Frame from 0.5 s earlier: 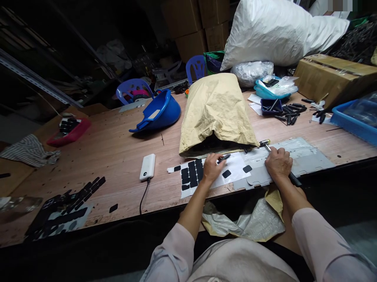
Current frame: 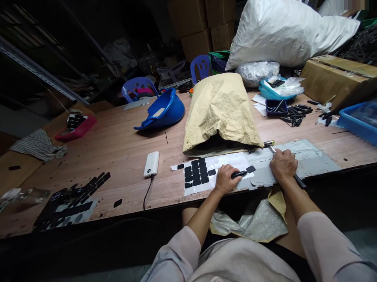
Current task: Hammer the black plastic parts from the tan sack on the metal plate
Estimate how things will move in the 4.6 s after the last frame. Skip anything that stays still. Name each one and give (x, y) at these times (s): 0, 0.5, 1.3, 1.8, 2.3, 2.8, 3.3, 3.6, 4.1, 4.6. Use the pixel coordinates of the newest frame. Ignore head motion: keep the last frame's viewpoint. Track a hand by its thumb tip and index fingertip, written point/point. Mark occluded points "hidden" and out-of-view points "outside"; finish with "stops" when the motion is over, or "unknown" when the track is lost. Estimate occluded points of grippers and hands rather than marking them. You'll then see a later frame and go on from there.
small hammer with dark grip: (274, 151) (255, 177) (255, 179) (271, 162) (272, 148) stops
long black plastic part: (239, 174) (239, 174) (240, 174) (240, 174) (240, 175) (249, 218) hidden hidden hidden hidden
left hand: (240, 177)/(239, 173) (240, 177)/(240, 174) (240, 177)/(241, 173) (240, 177)/(240, 174) (241, 177)/(239, 174) (250, 222)/(249, 216) (235, 217)/(237, 212) (250, 191)/(251, 190) (238, 140)/(239, 136) (256, 145)/(255, 138)
right hand: (276, 153)/(276, 152) (258, 179)/(253, 172) (257, 185)/(252, 175) (273, 167)/(270, 159) (273, 151)/(272, 148) stops

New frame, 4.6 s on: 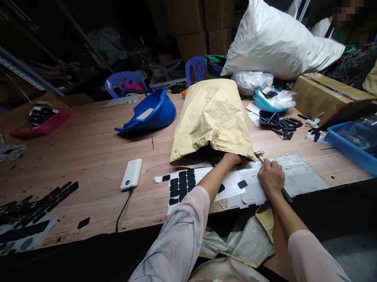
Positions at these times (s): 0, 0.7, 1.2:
left hand: (248, 156)/(247, 149) (236, 172)/(239, 165) (227, 176)/(229, 171)

